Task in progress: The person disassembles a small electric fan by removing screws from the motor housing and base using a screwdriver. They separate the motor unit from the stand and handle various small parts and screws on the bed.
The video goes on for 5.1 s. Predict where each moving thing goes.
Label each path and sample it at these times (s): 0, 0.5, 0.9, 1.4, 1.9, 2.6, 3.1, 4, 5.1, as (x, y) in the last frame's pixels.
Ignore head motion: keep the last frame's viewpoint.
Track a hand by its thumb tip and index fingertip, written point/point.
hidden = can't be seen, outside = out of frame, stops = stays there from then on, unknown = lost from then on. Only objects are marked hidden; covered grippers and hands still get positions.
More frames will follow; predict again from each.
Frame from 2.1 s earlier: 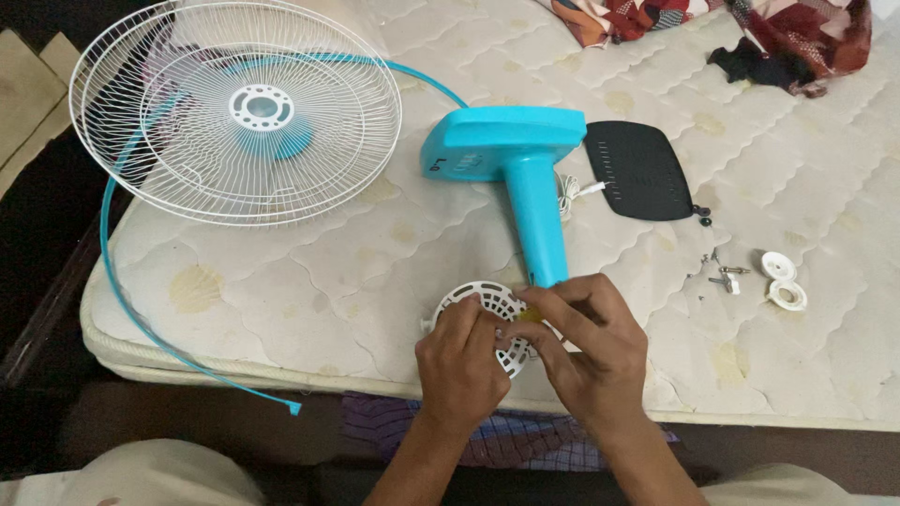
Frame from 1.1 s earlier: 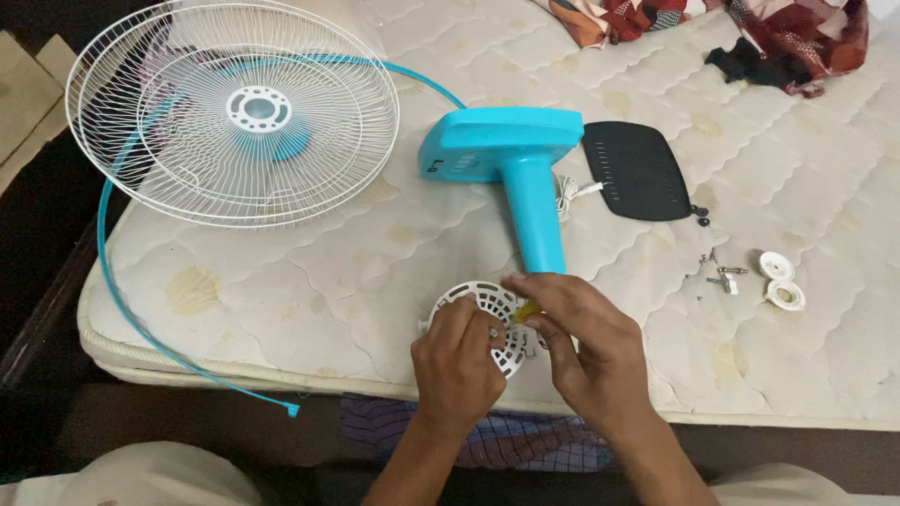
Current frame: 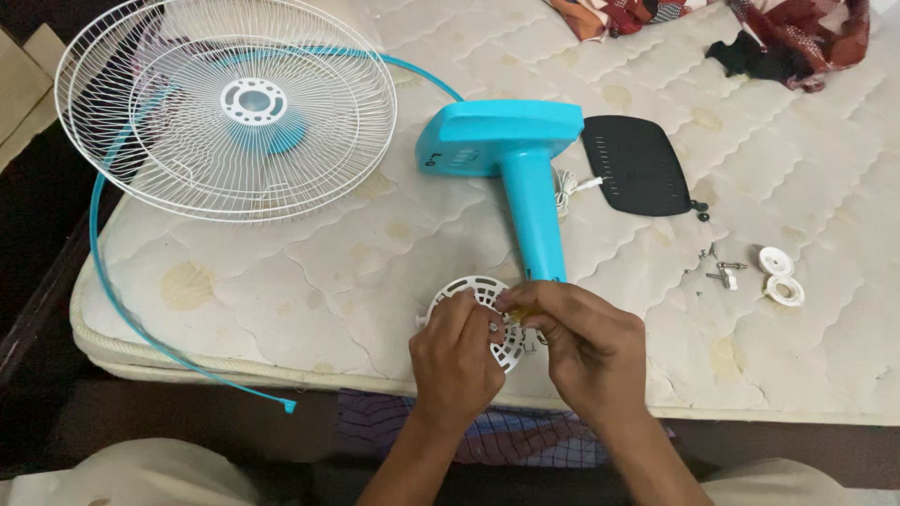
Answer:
yellow-handled screwdriver: (520, 312) (518, 318) (604, 314) (744, 312) (733, 307) (688, 311) (656, 337) (643, 308) (637, 309)
white fan motor: (474, 320) (474, 324) (487, 325) (500, 320) (507, 261) (486, 304) (493, 287) stops
left hand: (482, 330)/(489, 328) (490, 335)/(494, 331) (481, 338)/(492, 335) (494, 322)/(501, 315) (500, 231)/(502, 229) (482, 315)/(467, 300) (508, 324)/(470, 273) (519, 327)/(456, 265) (515, 320)/(479, 280)
right hand: (524, 312)/(515, 287) (537, 315)/(529, 287) (609, 291)/(623, 258) (735, 263)/(715, 274) (719, 263)/(698, 276) (667, 270)/(650, 284) (666, 294)/(614, 288) (692, 274)/(626, 275) (667, 276)/(616, 281)

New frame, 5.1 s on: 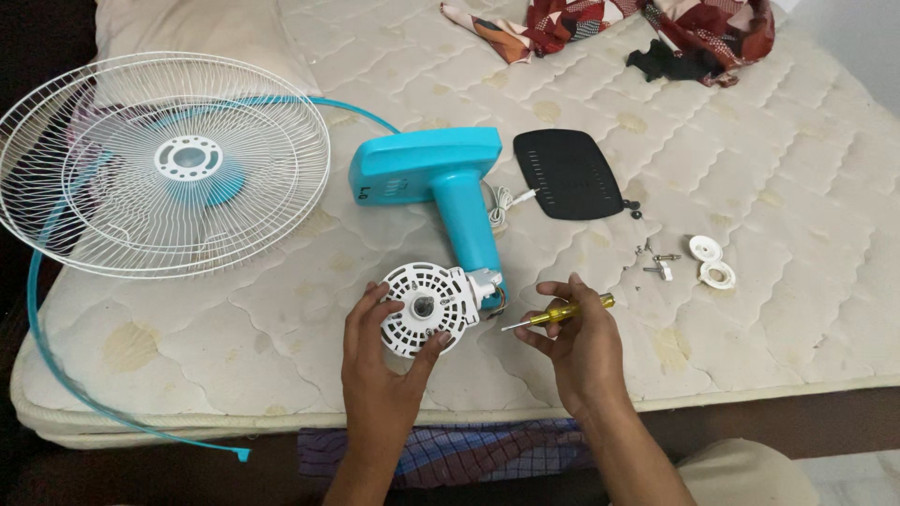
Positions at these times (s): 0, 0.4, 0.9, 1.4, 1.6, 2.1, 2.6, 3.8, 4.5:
yellow-handled screwdriver: (561, 313) (580, 322) (660, 284) (650, 294) (651, 299) (680, 312) (690, 302) (617, 327) (599, 305)
white fan motor: (425, 308) (425, 307) (425, 308) (427, 313) (425, 316) (424, 317) (415, 315) (414, 311) (407, 327)
left hand: (443, 339)/(403, 305) (442, 340)/(403, 307) (442, 341)/(406, 313) (443, 342)/(410, 318) (441, 345)/(408, 320) (440, 344)/(408, 322) (438, 342)/(406, 319) (439, 341)/(400, 323) (453, 362)/(397, 318)
right hand: (583, 279)/(541, 288) (576, 278)/(575, 314) (644, 287)/(664, 261) (639, 295)/(655, 270) (643, 298)/(645, 281) (660, 313)/(672, 296) (669, 292)/(667, 283) (596, 304)/(593, 315) (566, 294)/(565, 298)

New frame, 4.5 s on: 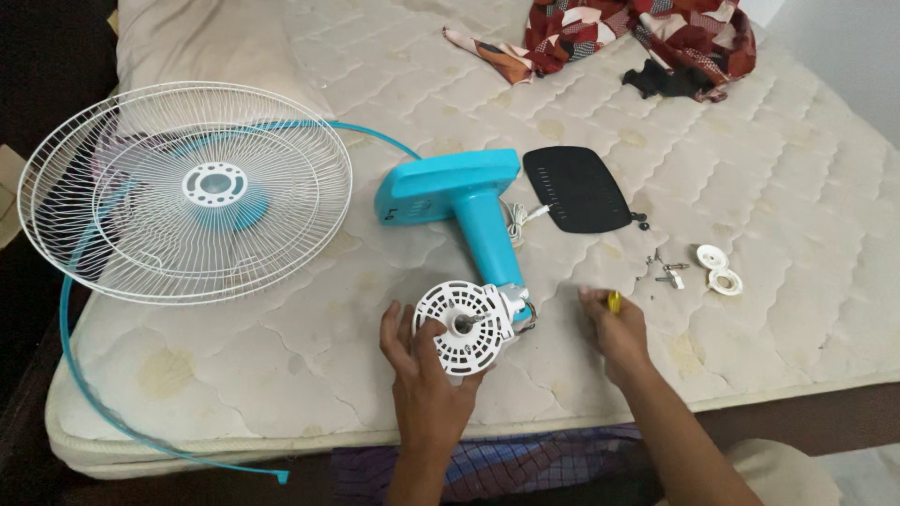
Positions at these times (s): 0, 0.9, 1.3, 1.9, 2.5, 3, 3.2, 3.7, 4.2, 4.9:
yellow-handled screwdriver: (615, 302) (538, 184) (581, 196) (608, 352) (565, 389) (553, 388) (520, 391) (551, 414) (546, 402) (540, 388)
white fan motor: (461, 326) (438, 334) (414, 303) (425, 173) (439, 203) (410, 216) stops
turquoise fan stand: (461, 201) (469, 209) (513, 215) (559, 281) (543, 304) (544, 311) (532, 329) (495, 351) (489, 346) (494, 337)
black push-button switch assembly: hidden hidden hidden hidden (602, 333) (602, 333) (602, 333) (558, 359) (524, 379) (505, 379)
left hand: (489, 361)/(439, 321) (467, 363)/(415, 343) (439, 325)/(377, 317) (438, 200)/(399, 184) (416, 270)/(432, 249) (479, 386)/(459, 355) (499, 418)/(469, 361) (443, 413)/(434, 400) (440, 422)/(421, 411) (427, 392)/(419, 374)
right hand: (583, 294)/(582, 297) (496, 214)/(525, 170) (539, 213)/(571, 185) (570, 335)/(592, 338) (528, 375)/(547, 364) (514, 380)/(526, 368) (477, 388)/(489, 375) (514, 416)/(512, 399) (539, 393)/(546, 389) (515, 378)/(522, 378)

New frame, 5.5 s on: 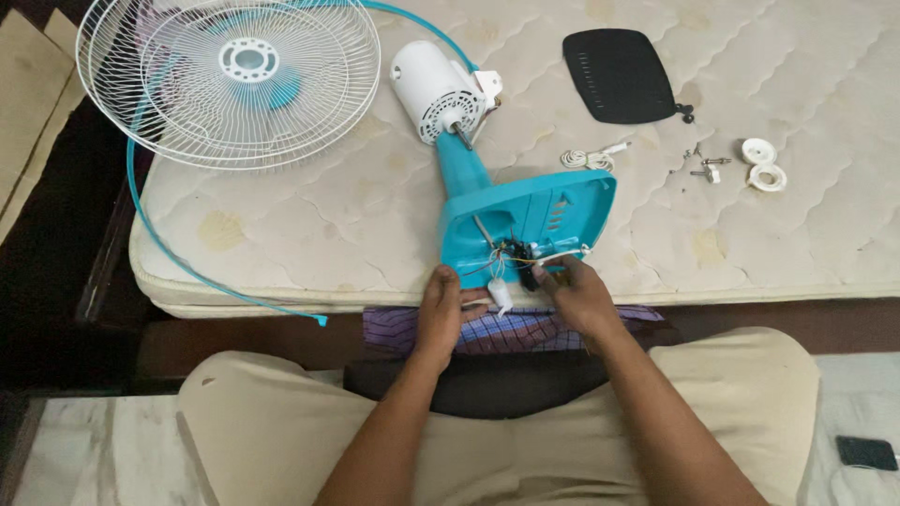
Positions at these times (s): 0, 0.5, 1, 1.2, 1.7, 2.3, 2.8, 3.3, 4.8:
yellow-handled screwdriver: (557, 286) (558, 293) (528, 289) (527, 274) (529, 275) (534, 270) (532, 265) (528, 271) (530, 246)
white cylindrical capacitor: (499, 294) (499, 294) (492, 275) (491, 256) (489, 240) (493, 240) (494, 235) (508, 241) (522, 228)
left hand: (446, 269)/(459, 266) (436, 264)/(459, 271) (429, 264)/(466, 271) (450, 251)/(463, 276) (496, 261)/(482, 239) (488, 257)/(488, 231) (479, 248)/(481, 214) (495, 244)/(496, 221) (511, 232)/(499, 224)
right hand: (538, 272)/(545, 271) (528, 290)/(543, 277) (499, 285)/(506, 270) (498, 270)/(500, 264) (502, 257)/(497, 256) (513, 247)/(500, 251) (512, 245)/(506, 230) (501, 257)/(498, 242) (504, 242)/(513, 220)

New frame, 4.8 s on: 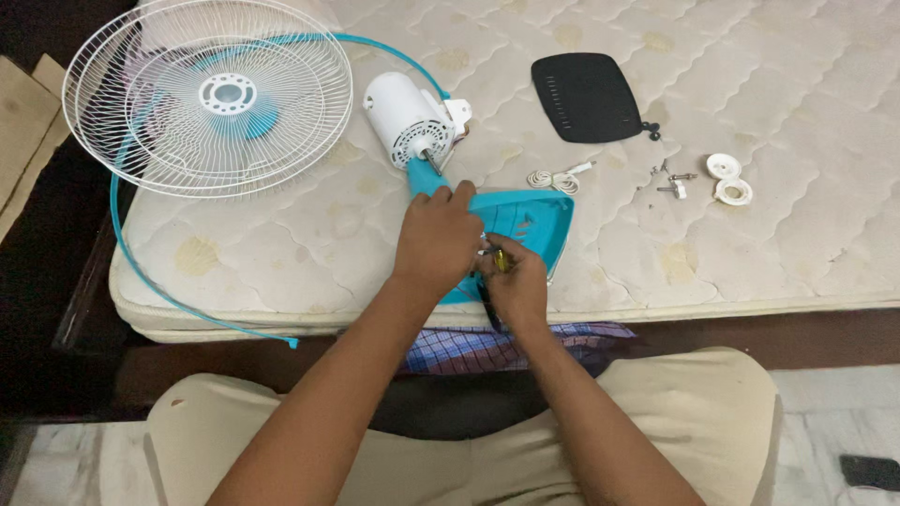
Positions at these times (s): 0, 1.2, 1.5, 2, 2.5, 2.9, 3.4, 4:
yellow-handled screwdriver: (502, 261) hidden hidden hidden hidden (646, 212) (522, 248) (523, 248)
left hand: (479, 248)/(466, 241) (490, 250)/(470, 238) (489, 248)/(471, 237) (485, 250)/(466, 240) (487, 252)/(468, 238) (485, 246)/(470, 230) (484, 236)/(474, 224) (484, 247)/(470, 233)
right hand: (475, 258)/(485, 236) (643, 207)/(653, 204) (635, 205)/(659, 197) (630, 193)/(635, 188) (637, 186)/(640, 184) (631, 190)/(628, 194) (487, 239)/(485, 239) (491, 238)/(490, 238)

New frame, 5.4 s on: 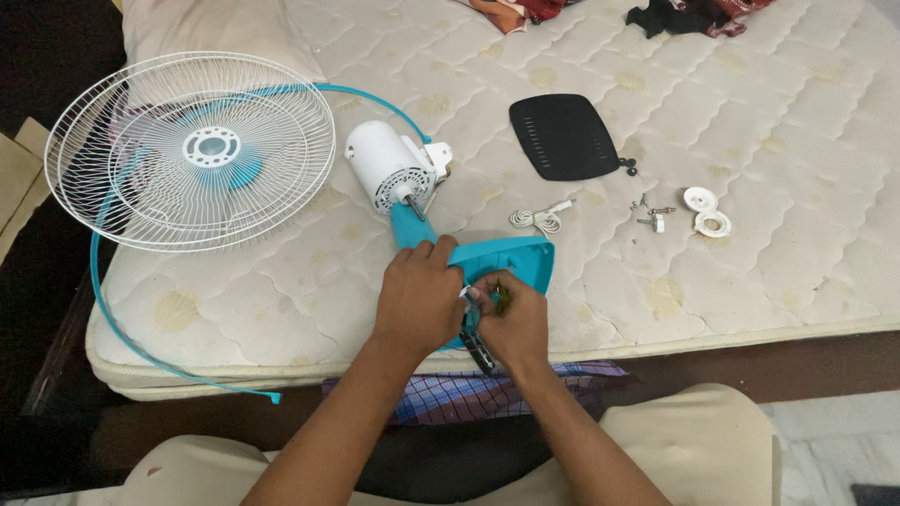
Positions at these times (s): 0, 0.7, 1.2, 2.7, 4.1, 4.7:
yellow-handled screwdriver: (501, 298) (502, 299) (507, 297) (539, 317) (524, 318) (524, 315)
left hand: (455, 305)/(448, 293) (453, 328)/(448, 297) (450, 308)/(452, 277) (457, 314)/(461, 278) stops
right hand: (473, 292)/(477, 291) (473, 291)/(479, 292) (475, 286)/(479, 292) (521, 314)/(549, 319) (508, 313)/(511, 305) (510, 310)/(513, 308)

